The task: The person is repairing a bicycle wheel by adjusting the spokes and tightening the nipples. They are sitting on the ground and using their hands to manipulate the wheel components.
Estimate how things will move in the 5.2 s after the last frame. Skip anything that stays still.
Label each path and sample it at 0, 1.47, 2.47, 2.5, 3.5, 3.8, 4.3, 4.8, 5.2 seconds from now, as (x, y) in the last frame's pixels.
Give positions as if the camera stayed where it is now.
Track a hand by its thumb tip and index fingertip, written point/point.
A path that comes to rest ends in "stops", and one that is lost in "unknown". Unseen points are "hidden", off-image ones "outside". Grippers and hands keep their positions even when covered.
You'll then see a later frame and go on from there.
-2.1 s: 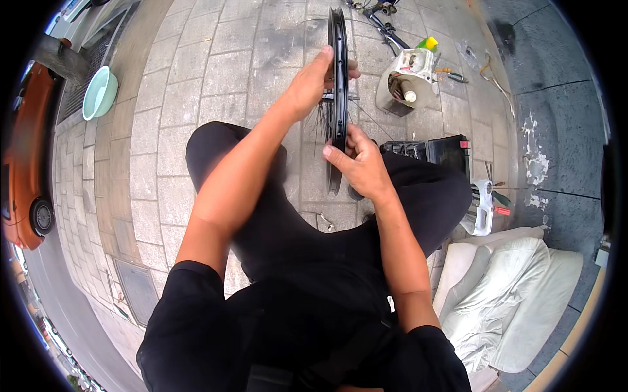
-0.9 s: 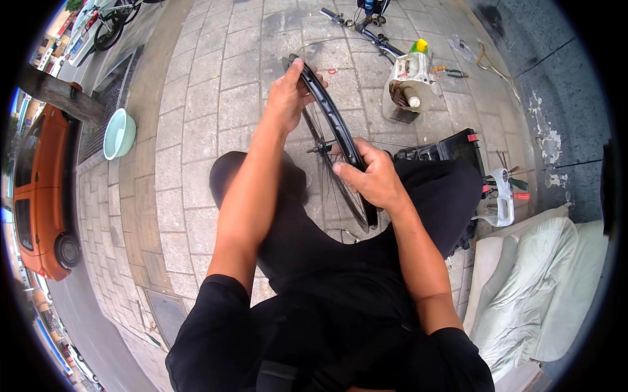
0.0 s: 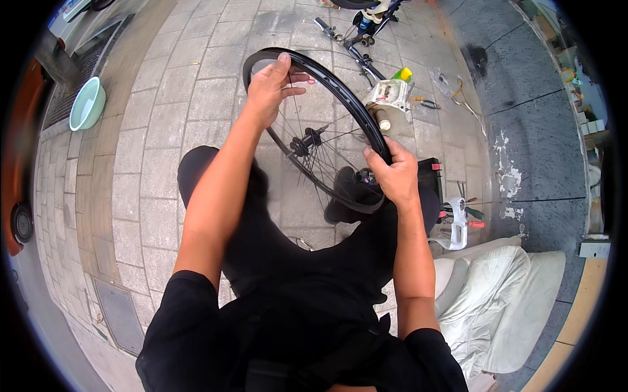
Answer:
black spoked bicycle wheel without tire: (314, 135) (332, 194) (379, 220) (371, 218) (379, 176) (396, 190) (404, 199) (413, 206) (414, 204)
left hand: (286, 56)/(301, 66) (161, 183)/(221, 157) (78, 87)/(165, 59) (87, 86)/(168, 60) unknown
right hand: (367, 153)/(369, 147) (449, 173)/(463, 154) (547, 107)/(544, 76) (546, 105)/(542, 76) (512, 41)/(501, 22) (506, 47)/(493, 26) (517, 54)/(499, 31) (520, 65)/(499, 32) (520, 60)/(496, 27)

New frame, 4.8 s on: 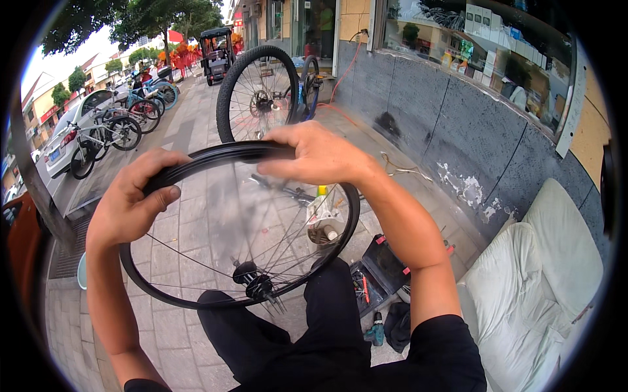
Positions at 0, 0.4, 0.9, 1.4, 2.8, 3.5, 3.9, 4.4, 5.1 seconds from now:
black spoked bicycle wheel without tire: (247, 267) (252, 266) (236, 226) (240, 260) (234, 259) (233, 255) (235, 262) (231, 261) (237, 253)
left hand: (175, 195)/(183, 165) (171, 197)/(183, 164) (181, 187)/(183, 153) (184, 184)/(188, 149) (186, 171)/(190, 136) (188, 166)/(191, 135) (194, 167)/(199, 134) (191, 167)/(196, 136) (195, 169)/(203, 137)
right hand: (268, 173)/(269, 157) (267, 171)/(267, 156) (247, 287)/(248, 262) (234, 326)/(254, 305) (282, 253)/(286, 249) (280, 239)/(284, 244) (281, 230)/(279, 236) (279, 230)/(274, 233) (286, 237)/(289, 239)

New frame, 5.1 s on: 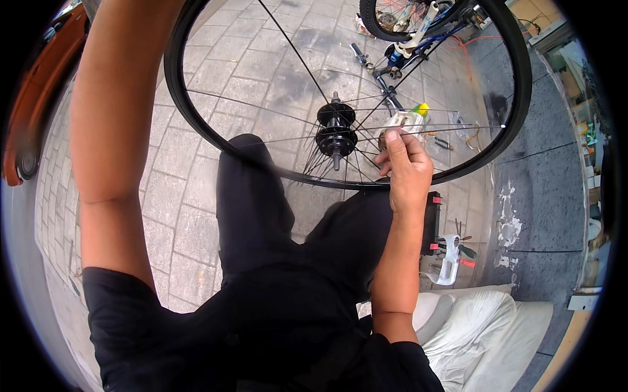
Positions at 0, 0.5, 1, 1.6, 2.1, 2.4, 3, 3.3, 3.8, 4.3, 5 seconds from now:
black spoked bicycle wheel without tire: (336, 120) (344, 114) (355, 119) (334, 122) (348, 120) (333, 124) (367, 125) (374, 106) (374, 102) (367, 99) (364, 101)
right hand: (392, 134)/(388, 137) (392, 149)/(398, 138) (347, 168)/(361, 159) (473, 134)/(474, 109) (295, 66)/(280, 57) (280, 59)/(274, 47) (303, 14)/outside (310, 107)/(318, 101) (344, 95)/(353, 86) (406, 121)/(391, 126) (392, 129)/(374, 134)

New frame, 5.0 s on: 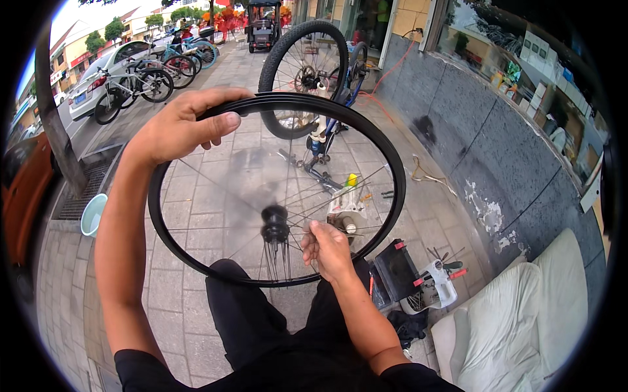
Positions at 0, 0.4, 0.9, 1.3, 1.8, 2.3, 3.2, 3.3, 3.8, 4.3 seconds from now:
black spoked bicycle wheel without tire: (275, 218) (273, 215) (265, 218) (262, 221) (256, 223) (259, 221) (267, 213) stops
left hand: (238, 121)/(247, 101) (238, 120)/(245, 97) (243, 111)/(254, 92) (249, 102)/(261, 90) (235, 68)/(258, 90) (251, 106)/(259, 92) (243, 107)/(253, 95) (243, 105)/(253, 94) (244, 108)/(252, 96) (240, 104)/(253, 93)
right hand: (315, 222)/(305, 231) (309, 209)/(303, 222) (302, 218)/(296, 218) (294, 198)/(292, 205) (243, 217)/(247, 210) (234, 256)/(231, 248) (340, 213)/(345, 209) (356, 207)/(361, 202) (344, 155)/(350, 157) (307, 162)/(304, 166)

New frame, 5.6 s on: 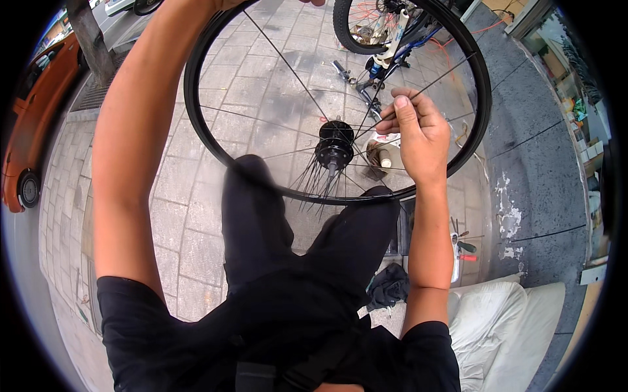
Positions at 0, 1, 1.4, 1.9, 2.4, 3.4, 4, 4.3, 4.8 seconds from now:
black spoked bicycle wheel without tire: (336, 136) (332, 125) (334, 115) (333, 122) (341, 126) (354, 144) (350, 136) stops
left hand: outside outside outside (334, 1)/outside (335, 4)/outside outside outside outside outside
right hand: (400, 97)/(390, 94) (386, 87)/(377, 94) (386, 89)/(374, 96) (385, 90)/(372, 96) (390, 95)/(377, 100) (393, 105)/(385, 107) (377, 97)/(371, 105) (379, 97)/(370, 102) (380, 96)/(374, 109)

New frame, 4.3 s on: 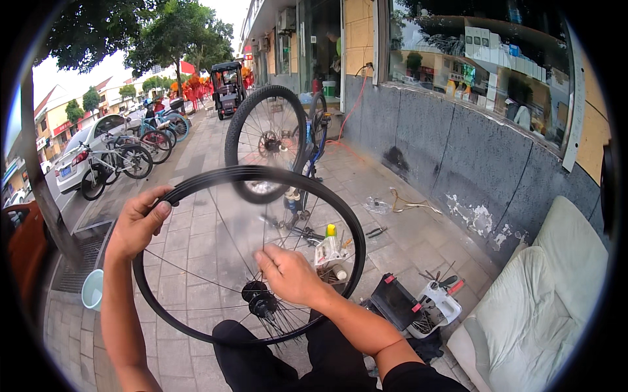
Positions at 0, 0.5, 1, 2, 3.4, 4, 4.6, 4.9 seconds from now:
black spoked bicycle wheel without tire: (256, 291) (257, 291) (252, 291) (245, 291) (247, 285) (246, 284) (241, 285) (240, 284)
left hand: (169, 207)/(173, 192) (165, 204)/(170, 190) (164, 206)/(169, 192) (178, 207)/(178, 178) (181, 203)/(179, 175) (182, 204)/(182, 175) (180, 205)/(180, 173) (180, 209)/(182, 173)
right hand: (260, 256)/(261, 259) (259, 256)/(265, 263) (257, 257)/(259, 261) (258, 245)/(258, 247) (251, 239)/(252, 246) (252, 237)/(253, 240) (251, 238)/(250, 241) (256, 238)/(255, 243)

